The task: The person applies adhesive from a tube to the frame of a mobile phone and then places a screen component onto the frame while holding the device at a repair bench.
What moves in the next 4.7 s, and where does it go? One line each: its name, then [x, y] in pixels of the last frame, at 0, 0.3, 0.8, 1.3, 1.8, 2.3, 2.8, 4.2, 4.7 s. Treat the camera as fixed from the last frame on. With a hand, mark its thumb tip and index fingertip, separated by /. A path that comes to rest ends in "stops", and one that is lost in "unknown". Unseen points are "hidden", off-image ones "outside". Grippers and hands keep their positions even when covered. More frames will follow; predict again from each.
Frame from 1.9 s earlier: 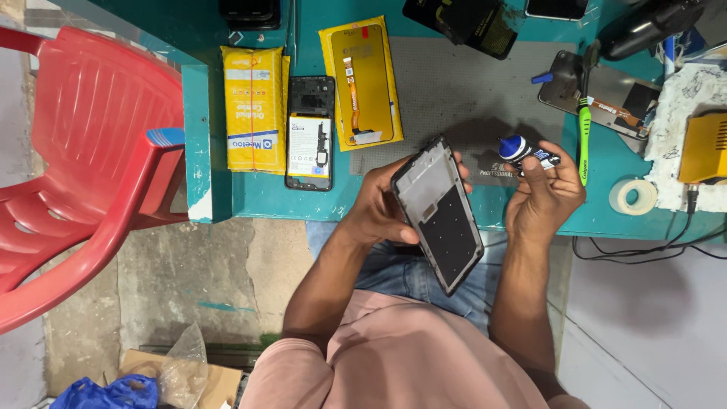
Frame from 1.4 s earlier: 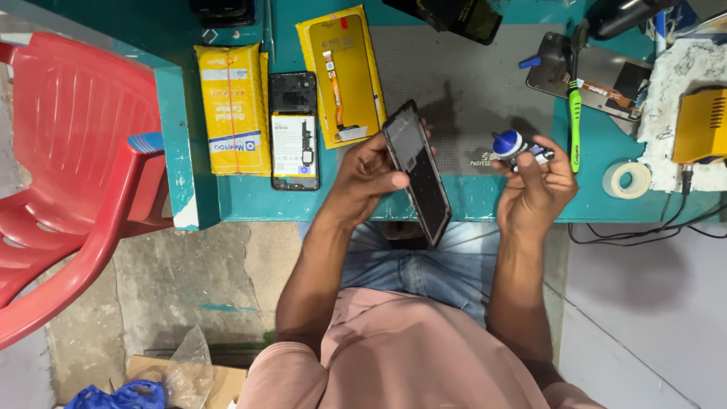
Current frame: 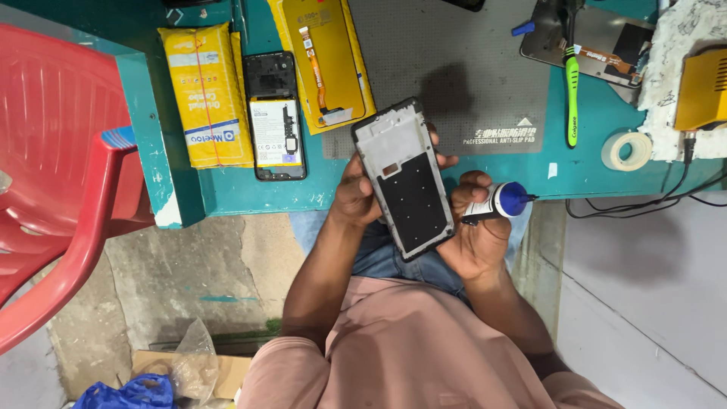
black and silver phone frame: [403, 180] [415, 180] [412, 192] [402, 196] [396, 198] [401, 197] [405, 174] [409, 168] [410, 169]
glue tube with blue nozzle: [496, 203] [504, 209] [505, 214] [494, 211] [484, 211] [510, 179] [464, 120] [448, 133] [447, 133]
left hand: [365, 187]/[415, 123] [359, 205]/[374, 88] [409, 290]/[321, 167] [437, 255]/[308, 180] [423, 268]/[312, 176] [414, 281]/[332, 158] [418, 250]/[385, 131] [420, 245]/[394, 123] [421, 247]/[395, 126]
right hand: [500, 202]/[489, 182] [511, 211]/[497, 188] [514, 221]/[495, 198] [497, 208]/[483, 177] [482, 218]/[472, 187] [515, 182]/[514, 161] [465, 127]/[480, 107] [441, 136]/[456, 117] [441, 138]/[455, 118]

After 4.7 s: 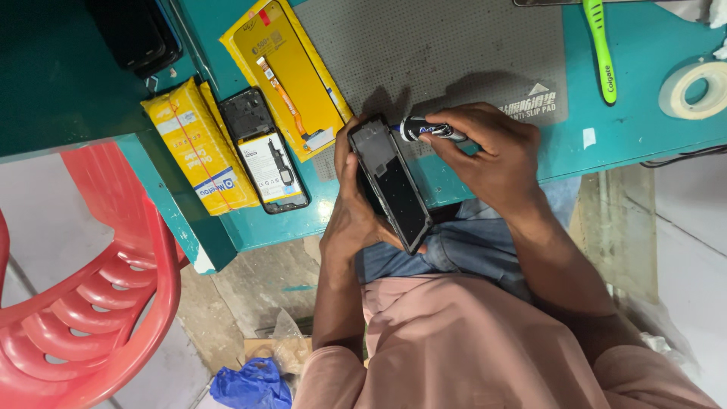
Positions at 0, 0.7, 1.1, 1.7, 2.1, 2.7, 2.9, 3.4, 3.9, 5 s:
glue tube with blue nozzle: [429, 131] [430, 133] [430, 136] [430, 131] [427, 128] [426, 123] [426, 122] [424, 119] [427, 126] [578, 122]
right hand: [425, 136]/[434, 112] [428, 138]/[434, 115] [427, 141]/[434, 118] [427, 137]/[435, 114] [423, 133]/[431, 111] [416, 126]/[425, 101] [416, 125]/[425, 101] [420, 126]/[427, 105] [424, 133]/[433, 110] [583, 126]/[609, 104]

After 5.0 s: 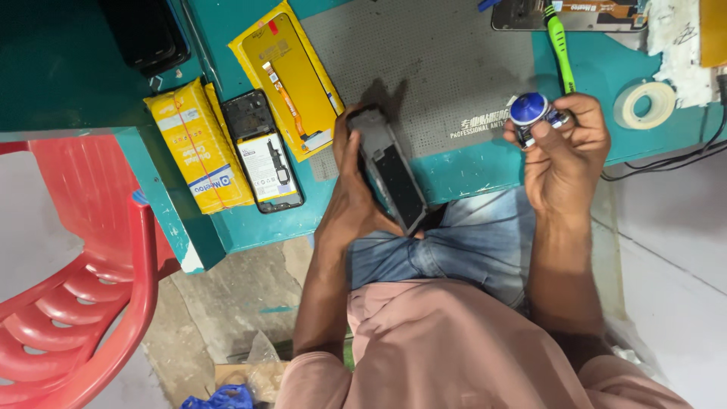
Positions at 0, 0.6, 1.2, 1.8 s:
black and silver phone frame: [387, 170] [417, 116] [404, 109] [408, 109]
left hand: [422, 244]/[352, 133] [443, 195]/[369, 68] [423, 192]/[353, 100] [425, 179]/[366, 72]
right hand: [540, 120]/[558, 103] [547, 131]/[567, 110] [544, 128]/[565, 111] [553, 130]/[574, 107]

